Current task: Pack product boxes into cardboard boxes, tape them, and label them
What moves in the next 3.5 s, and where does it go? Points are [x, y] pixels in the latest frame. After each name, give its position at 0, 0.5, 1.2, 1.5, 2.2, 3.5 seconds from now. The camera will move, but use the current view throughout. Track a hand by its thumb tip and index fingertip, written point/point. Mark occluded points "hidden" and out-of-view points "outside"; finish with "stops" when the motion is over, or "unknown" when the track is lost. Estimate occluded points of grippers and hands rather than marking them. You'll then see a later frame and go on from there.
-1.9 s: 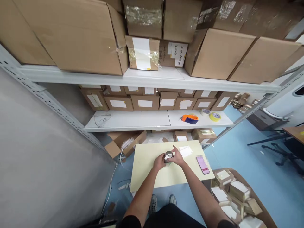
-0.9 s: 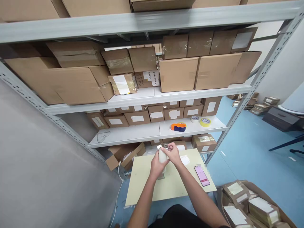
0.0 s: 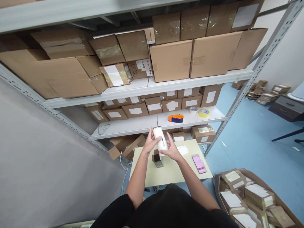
white bottle with metal lid: [161, 141] [156, 144] [155, 148] [154, 150] [154, 150] hidden
left hand: [161, 136]/[151, 126] [156, 137]/[147, 129] [154, 138]/[152, 136] [152, 144]/[150, 140] [156, 152]/[154, 146] [154, 158]/[154, 153]
right hand: [160, 152]/[167, 133] [156, 154]/[162, 136] [155, 157]/[160, 141] [160, 158]/[162, 148] [162, 155]/[163, 160] [159, 161]/[159, 155]

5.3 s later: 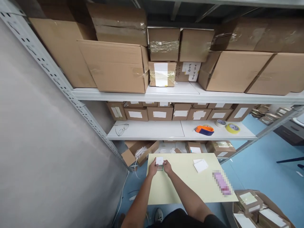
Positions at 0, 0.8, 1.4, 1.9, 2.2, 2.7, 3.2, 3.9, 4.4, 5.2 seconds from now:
orange and blue tape dispenser: [205, 130] [205, 130] [201, 128] [199, 132] [195, 145] [195, 174] [208, 185] [212, 188] stops
left hand: [159, 164]/[157, 157] [173, 152]/[172, 145] [197, 153]/[195, 145] [195, 161]/[195, 152] [194, 163]/[194, 154] [173, 187]/[171, 176] [168, 199]/[167, 188] outside/[154, 227] outside unknown
right hand: [162, 162]/[162, 163] [185, 156]/[185, 151] [206, 131]/[205, 128] [204, 136]/[203, 132] [200, 150]/[200, 144] [197, 181]/[197, 174] [206, 189]/[206, 185] [175, 201]/[170, 191] outside unknown

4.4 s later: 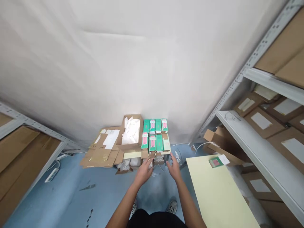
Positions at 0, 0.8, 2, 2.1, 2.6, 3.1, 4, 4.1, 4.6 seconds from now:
folding cardboard shipping box with white labels: [104, 147] [104, 147] [99, 149] [100, 149] [103, 151] [92, 147] [105, 130] [115, 135] [164, 167]
left hand: [151, 167]/[154, 158] [69, 179]/[72, 174] [81, 160]/[85, 156] [81, 159]/[85, 155] [78, 165]/[85, 160] [61, 155]/[74, 148] [70, 149]/[85, 134] [81, 151]/[96, 136] [127, 173]/[143, 154]
right hand: [167, 161]/[170, 152] [106, 156]/[107, 146] [103, 153]/[107, 145] [103, 154]/[107, 147] [102, 171]/[106, 163] [99, 157]/[104, 155] [106, 156]/[117, 142] [114, 166]/[125, 151] outside/[170, 210]

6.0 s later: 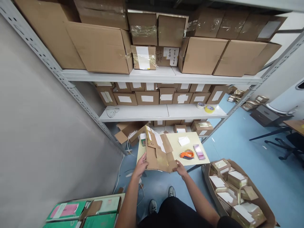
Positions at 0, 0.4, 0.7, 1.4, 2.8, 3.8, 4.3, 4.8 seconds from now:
folding cardboard shipping box with white labels: [159, 151] [165, 147] [170, 145] [172, 150] [168, 148] [164, 146] stops
left hand: [149, 163]/[146, 151] [166, 154]/[157, 147] [174, 149]/[165, 144] [158, 133]/[155, 132] [158, 146]/[152, 139] [153, 148]/[149, 139] [154, 147]/[150, 141] [150, 143]/[153, 142]
right hand: [174, 168]/[173, 160] [170, 172]/[170, 159] [178, 159]/[174, 155] [184, 161]/[181, 163] [181, 156]/[179, 154] unknown

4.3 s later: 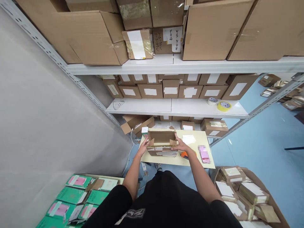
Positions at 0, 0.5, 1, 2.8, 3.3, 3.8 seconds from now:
orange and blue tape dispenser: [184, 155] [184, 155] [184, 155] [189, 153] [189, 154] [190, 158]
folding cardboard shipping box with white labels: [162, 143] [161, 143] [161, 144] [157, 147] [156, 149] [153, 149]
left hand: [150, 143]/[148, 136] [146, 139]/[151, 138] [154, 143]/[146, 133] [147, 143]/[144, 142] [146, 145]/[143, 143] [142, 145]/[138, 141]
right hand: [173, 149]/[176, 134] [171, 146]/[174, 134] [170, 144]/[176, 137] [182, 151]/[184, 147] [188, 160]/[187, 158] [190, 160]/[190, 160]

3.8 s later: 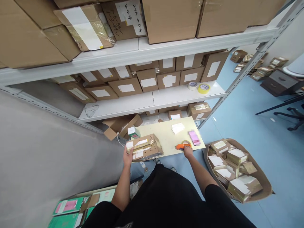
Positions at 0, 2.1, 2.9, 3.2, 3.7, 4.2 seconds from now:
orange and blue tape dispenser: [183, 146] [168, 143] [168, 145] [168, 146] [176, 145] [174, 143]
folding cardboard shipping box with white labels: [145, 148] [161, 146] stops
left hand: [132, 148]/[127, 144] [160, 135]/[161, 132] [161, 136]/[162, 137] [154, 135]/[155, 138] [139, 138]/[140, 139] [140, 139]/[139, 141]
right hand: [183, 147]/[183, 147] [167, 145]/[167, 141] unknown

